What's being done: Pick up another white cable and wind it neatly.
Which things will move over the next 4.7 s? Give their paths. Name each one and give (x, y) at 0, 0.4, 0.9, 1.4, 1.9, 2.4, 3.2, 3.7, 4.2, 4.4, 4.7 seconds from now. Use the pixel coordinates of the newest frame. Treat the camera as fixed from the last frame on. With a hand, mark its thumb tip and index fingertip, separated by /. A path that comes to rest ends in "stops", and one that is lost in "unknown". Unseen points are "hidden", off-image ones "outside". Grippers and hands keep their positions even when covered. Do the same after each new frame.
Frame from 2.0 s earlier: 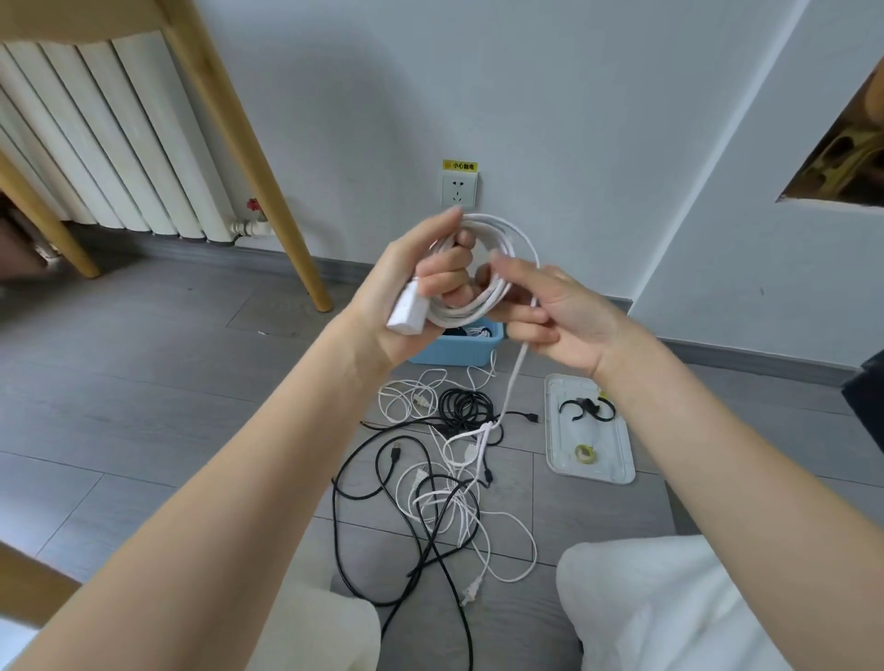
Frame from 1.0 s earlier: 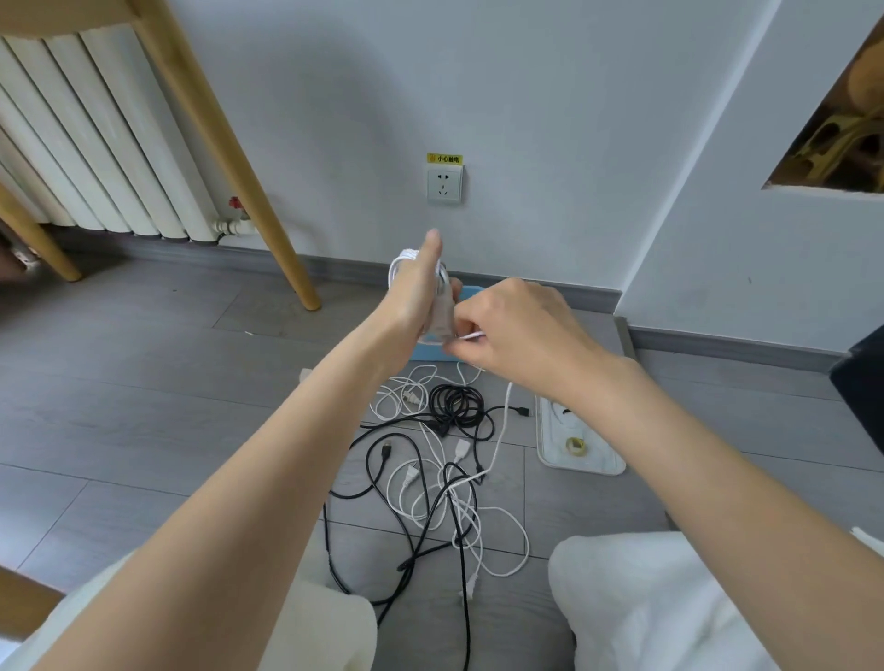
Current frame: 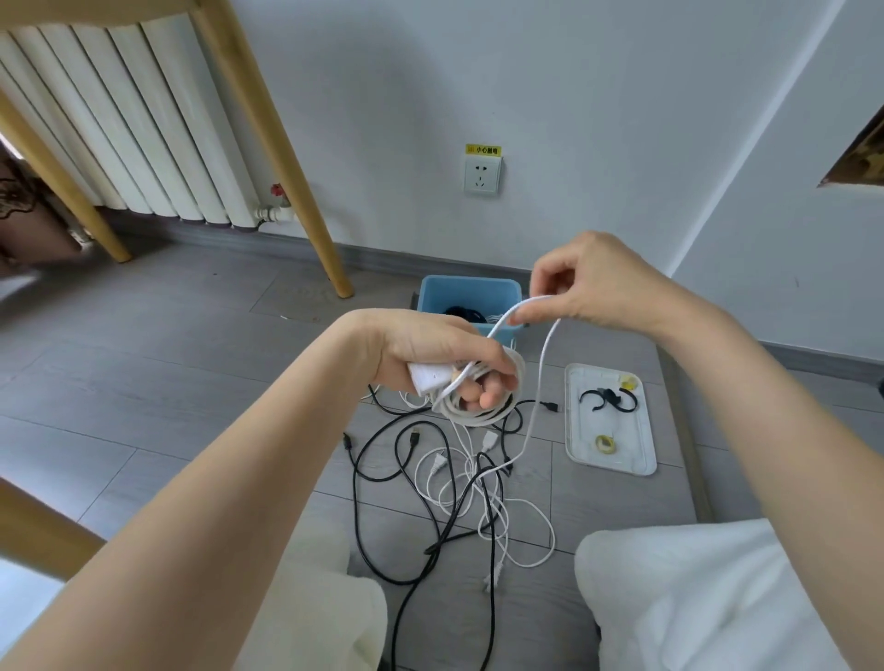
white extension cord: (472, 386) (473, 319) (470, 221) (406, 296) (513, 335) (527, 304) (402, 273) (520, 304) (491, 224) (417, 191) (411, 212)
left hand: (519, 372)/(506, 400) (492, 299)/(478, 326) (461, 158)/(455, 181) (384, 221)/(405, 259) (540, 227)/(573, 314) (541, 262)/(533, 281) (376, 186)/(413, 232) (544, 238)/(535, 279) (465, 166)/(475, 183) (381, 150)/(409, 150) (452, 207)/(463, 235)
right hand: (502, 318)/(537, 315) (514, 272)/(553, 335) (510, 283)/(534, 353) (458, 295)/(529, 324) (508, 268)/(569, 301) (547, 202)/(577, 257) (426, 335)/(455, 354) (540, 242)/(547, 272) (507, 303)/(513, 350) (469, 329)/(484, 371) (452, 314)/(478, 343)

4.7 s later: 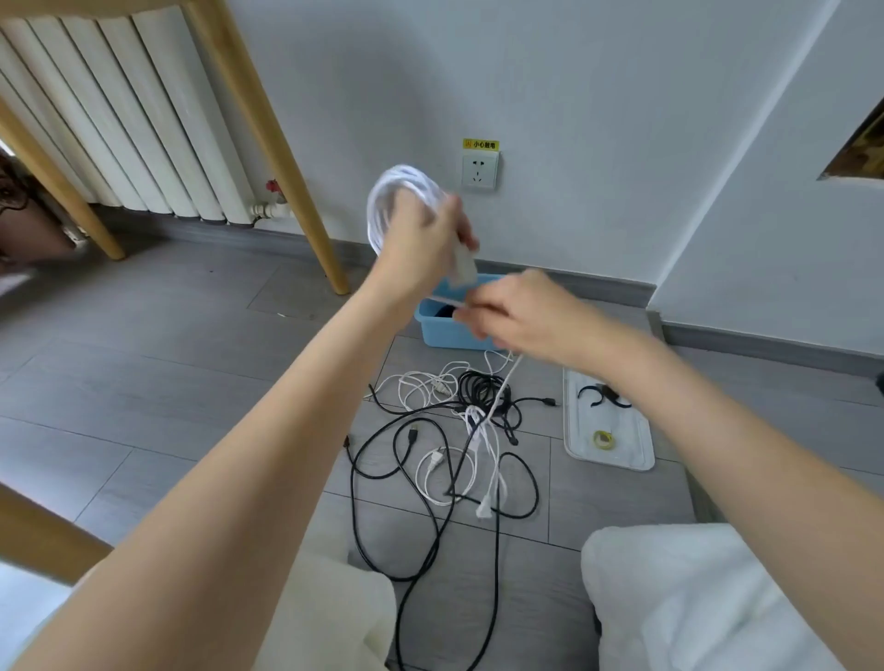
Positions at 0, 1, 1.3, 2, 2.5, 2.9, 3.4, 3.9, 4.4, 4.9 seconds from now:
white extension cord: (407, 208) (489, 335) (490, 332) (483, 293) (489, 294) (426, 210) (414, 219) (479, 319) (428, 235) (444, 323)
left hand: (449, 202)/(461, 230) (534, 303)/(496, 333) (522, 328)/(498, 328) (460, 254)/(451, 244) (501, 261)/(500, 270) (415, 171)/(416, 183) (442, 211)/(427, 244) (502, 245)/(505, 303) (404, 167)/(445, 159) (471, 241)/(479, 303)
right hand: (450, 311)/(476, 340) (503, 339)/(483, 307) (508, 306)/(498, 314) (497, 303)/(503, 294) (519, 284)/(527, 289) (474, 280)/(489, 336) (437, 302)/(456, 307) (503, 246)/(552, 267) (479, 320)/(496, 344) (472, 274)/(493, 284)

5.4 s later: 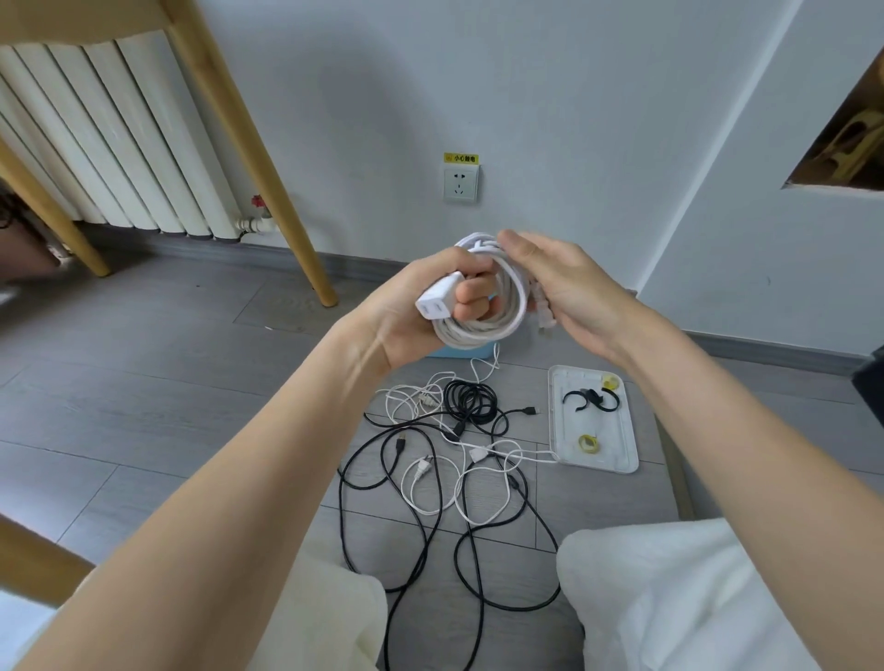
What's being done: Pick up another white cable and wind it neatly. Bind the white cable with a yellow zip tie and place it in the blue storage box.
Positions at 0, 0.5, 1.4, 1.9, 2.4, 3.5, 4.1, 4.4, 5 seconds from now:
white extension cord: (479, 295) (485, 312) (519, 389) (532, 410) (500, 387) (514, 374) (520, 410) (510, 416) (472, 358)
yellow cable tie: (588, 443) (588, 443) (588, 443) (588, 443) (588, 443) (588, 443) (588, 443) (581, 440) (505, 344)
black cable tie: (610, 401) (610, 401) (610, 401) (598, 398) (549, 379) (536, 363) (583, 421) stops
left hand: (491, 269)/(479, 281) (478, 309)/(485, 312) (532, 368)/(524, 374) (544, 394)/(535, 399) (511, 366)/(504, 373) (527, 352)/(523, 360) (522, 396)/(521, 406) (517, 400)/(513, 409) (500, 346)/(479, 356)
right hand: (497, 233)/(479, 252) (501, 298)/(510, 309) (563, 408)/(566, 418) (602, 416)/(595, 408) (522, 360)/(522, 356) (545, 355)/(538, 360) (590, 432)/(591, 426) (591, 432)/(585, 435) (522, 335)/(510, 337)

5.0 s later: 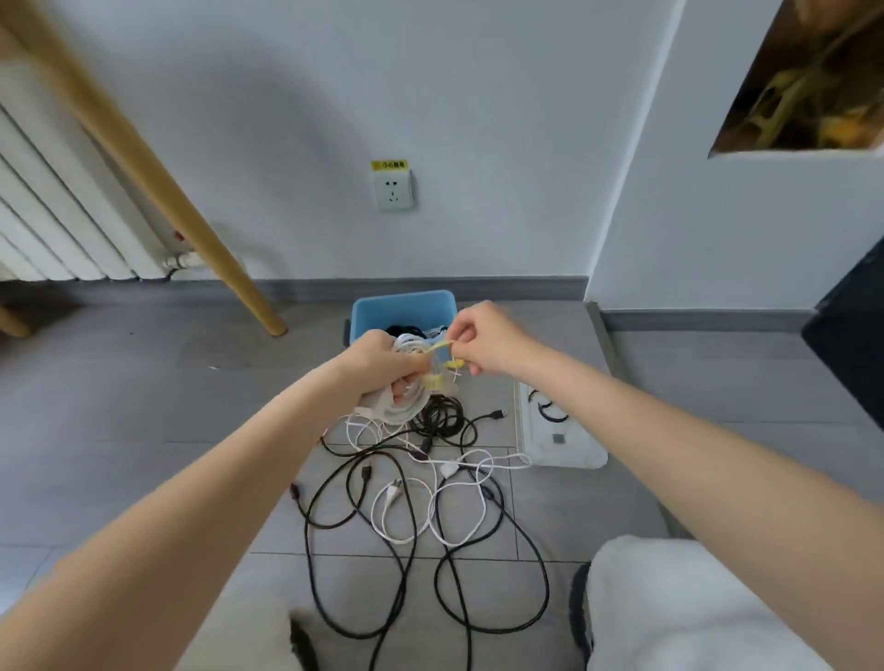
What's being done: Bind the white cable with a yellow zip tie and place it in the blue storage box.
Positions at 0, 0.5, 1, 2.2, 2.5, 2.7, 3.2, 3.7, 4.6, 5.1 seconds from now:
white extension cord: (405, 380) (377, 387) (402, 372) (380, 375) (387, 396) (381, 408) (403, 391) (390, 409) (398, 445) (443, 418)
yellow cable tie: (441, 358) (385, 355) (422, 307) (416, 351) (416, 344) (420, 347) (431, 345) (418, 369) (425, 404) (458, 378)
left hand: (434, 362)/(411, 377) (392, 382)/(383, 401) (416, 315)/(423, 339) (384, 344)/(393, 352) (398, 354)/(406, 355) (390, 383)/(410, 382) (398, 368)/(408, 374) (387, 373)/(408, 366) (409, 405)/(427, 403) (434, 405)/(457, 370)
right hand: (459, 346)/(447, 350) (380, 319)/(406, 345) (443, 265)/(477, 279) (390, 366)/(394, 368) (388, 361)/(386, 355) (381, 371)/(380, 331) (400, 368)/(413, 341) (389, 390)/(415, 361) (428, 387)/(431, 377) (418, 354)/(413, 346)

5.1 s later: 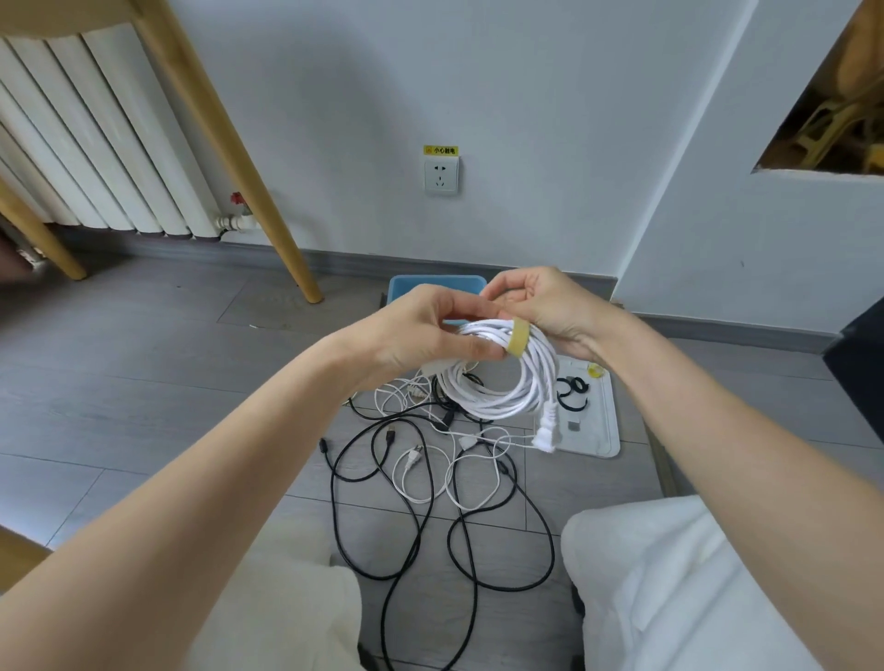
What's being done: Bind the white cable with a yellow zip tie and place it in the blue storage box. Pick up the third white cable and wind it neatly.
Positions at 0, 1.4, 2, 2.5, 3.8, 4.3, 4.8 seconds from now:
white extension cord: (500, 371) (438, 339) (439, 364) (435, 377) (446, 296) (450, 310) (450, 310)
white extension cord: (447, 469) (447, 469) (447, 469) (447, 469) (447, 469) (447, 469) (448, 398)
yellow cable tie: (518, 338) (442, 297) (449, 317) (452, 336) (461, 294) (461, 313) (461, 313)
left hand: (499, 355)/(519, 329) (441, 306)/(443, 305) (454, 338)/(434, 315) (462, 345)/(447, 346) (413, 317)/(419, 314) (426, 408)/(438, 413) (444, 374)/(444, 375)
right hand: (479, 317)/(477, 308) (447, 304)/(453, 306) (446, 317)/(456, 310) (448, 331)/(451, 325) (457, 303)/(464, 301) (459, 426)/(467, 419) (439, 374)/(446, 375)

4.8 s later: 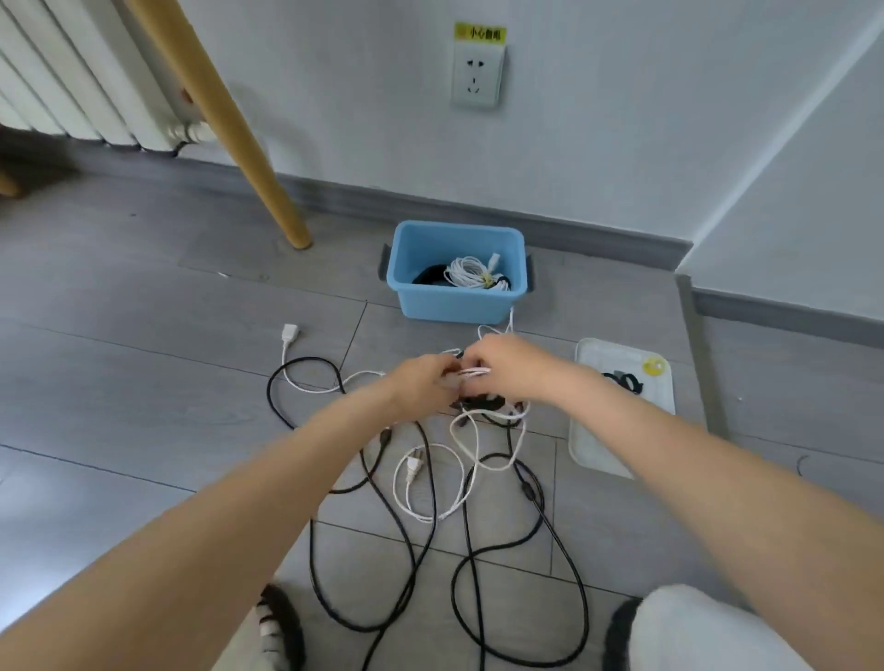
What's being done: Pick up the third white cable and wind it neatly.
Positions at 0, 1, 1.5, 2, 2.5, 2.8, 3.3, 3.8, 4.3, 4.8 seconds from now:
white extension cord: (467, 422) hidden hidden (350, 216) hidden hidden hidden hidden (367, 286) (451, 367)
left hand: (463, 386)/(461, 383) outside unknown
right hand: (455, 386)/(465, 385) outside outside/(574, 82) (592, 282)/(615, 351) (597, 255)/(566, 238) unknown

